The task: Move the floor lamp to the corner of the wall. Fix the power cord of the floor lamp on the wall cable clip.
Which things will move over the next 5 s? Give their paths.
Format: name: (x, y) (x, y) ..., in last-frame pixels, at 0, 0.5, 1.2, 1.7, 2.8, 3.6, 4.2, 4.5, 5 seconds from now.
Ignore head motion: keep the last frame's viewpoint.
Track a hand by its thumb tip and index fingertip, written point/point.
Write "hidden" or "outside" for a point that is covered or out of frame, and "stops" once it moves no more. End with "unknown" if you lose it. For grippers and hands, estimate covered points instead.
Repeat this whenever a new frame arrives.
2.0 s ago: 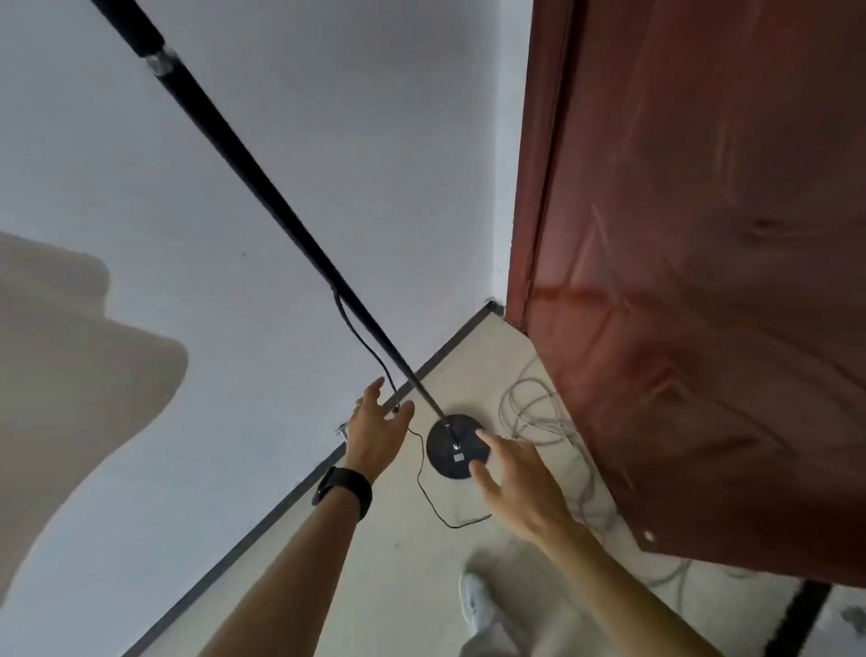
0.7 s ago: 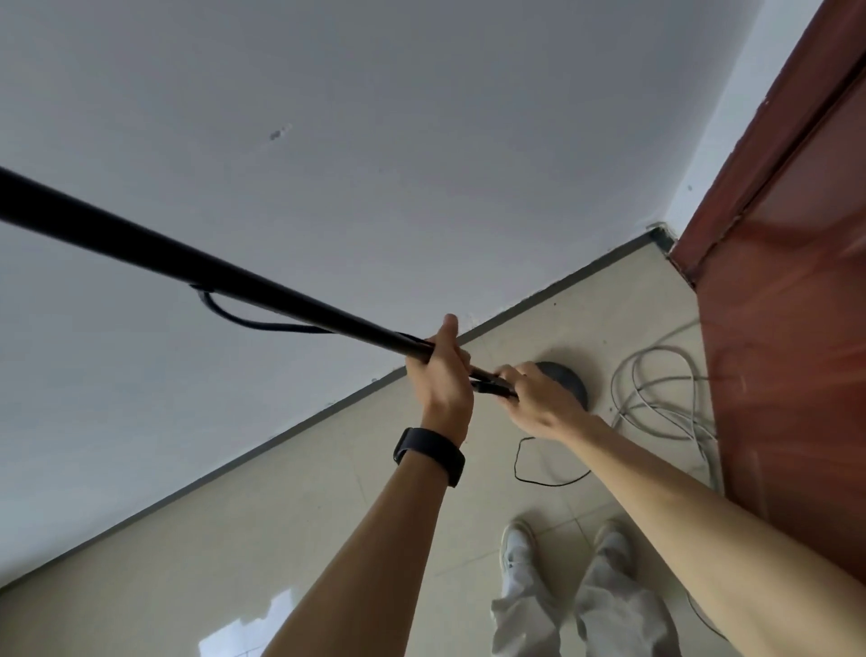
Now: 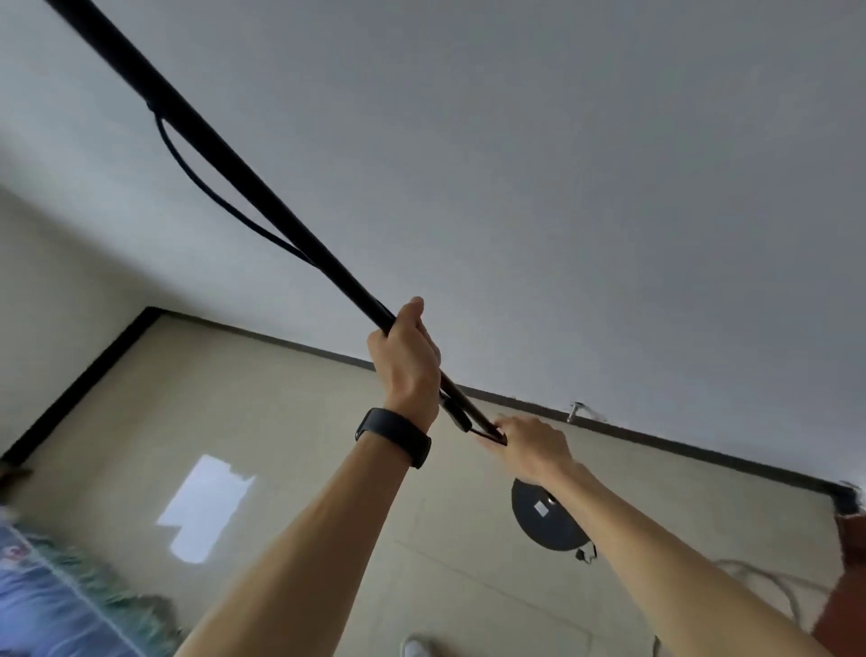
black floor lamp: (363, 298) outside outside outside outside (29, 253) (52, 277) stops
black power cord with plug: (476, 432) (113, 443) outside outside (47, 282) (90, 301) (118, 300) (118, 285) (106, 262)
left hand: (422, 308)/(411, 342) outside outside outside outside (31, 249)/(31, 255) (97, 292)/(92, 296) (102, 282)/(109, 283) (102, 262)/(107, 263)
right hand: (471, 432)/(490, 437) (151, 437)/(185, 442) (12, 348)/(36, 353) outside/(2, 314) (38, 274)/(52, 280) (65, 286)/(75, 289) (118, 304)/(123, 309) (123, 288)/(128, 292) (105, 262)/(109, 263)

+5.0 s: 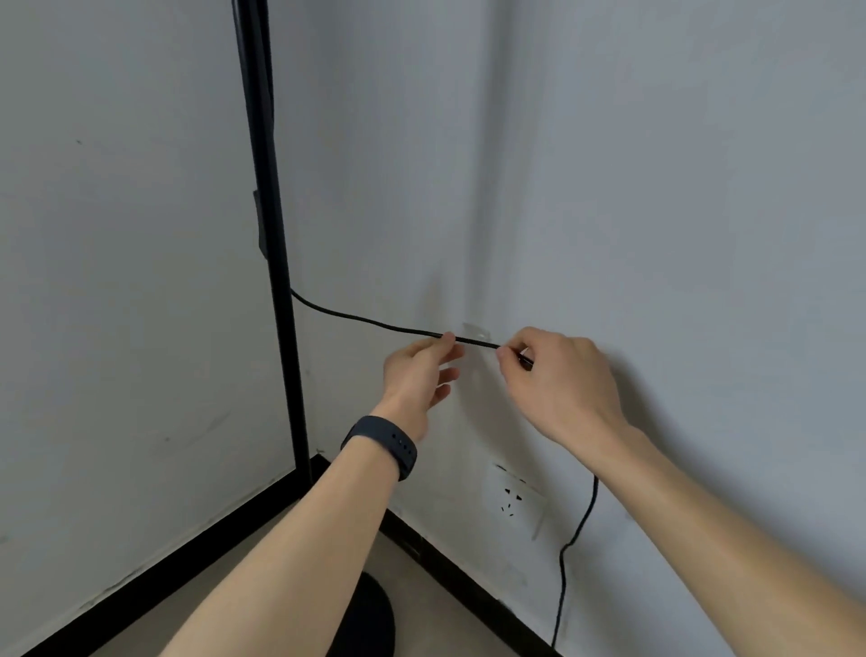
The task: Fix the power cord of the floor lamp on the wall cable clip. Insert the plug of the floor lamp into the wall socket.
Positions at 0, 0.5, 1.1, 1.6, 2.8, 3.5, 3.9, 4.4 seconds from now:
black power cord with plug: (476, 343) (487, 338) (529, 391) (602, 399) (628, 449) (598, 427) (624, 443) (653, 452)
left hand: (450, 336)/(453, 342) (458, 324)/(457, 330) (495, 352)/(493, 361) (559, 368)/(557, 385) (634, 468)/(633, 469) (595, 445)/(592, 448) (538, 490)/(543, 486) (524, 623)/(528, 641)
right hand: (507, 345)/(503, 354) (532, 349)/(523, 348) (551, 450)/(533, 471) (649, 404)/(661, 408) (631, 513)/(620, 551) (659, 564)/(645, 597) (606, 545)/(586, 569) (583, 539)/(567, 551)

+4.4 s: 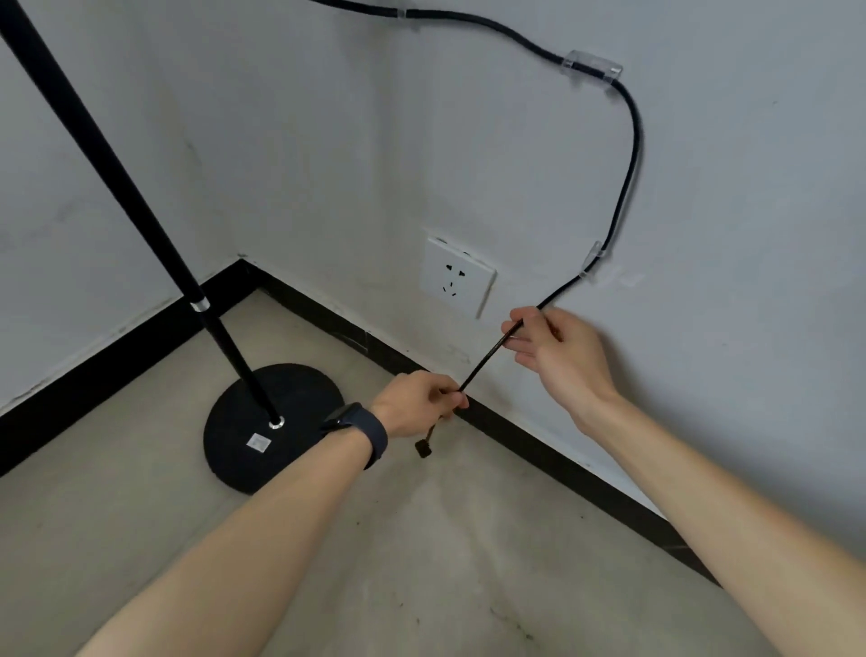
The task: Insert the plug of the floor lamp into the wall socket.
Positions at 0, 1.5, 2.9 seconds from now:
black power cord with plug: (620, 210) (571, 315) (578, 290)
left hand: (460, 391)/(464, 405) (411, 354)/(406, 346) (422, 338)/(416, 324)
right hand: (526, 309)/(508, 322) (490, 364)/(478, 386) (530, 409)/(539, 419)

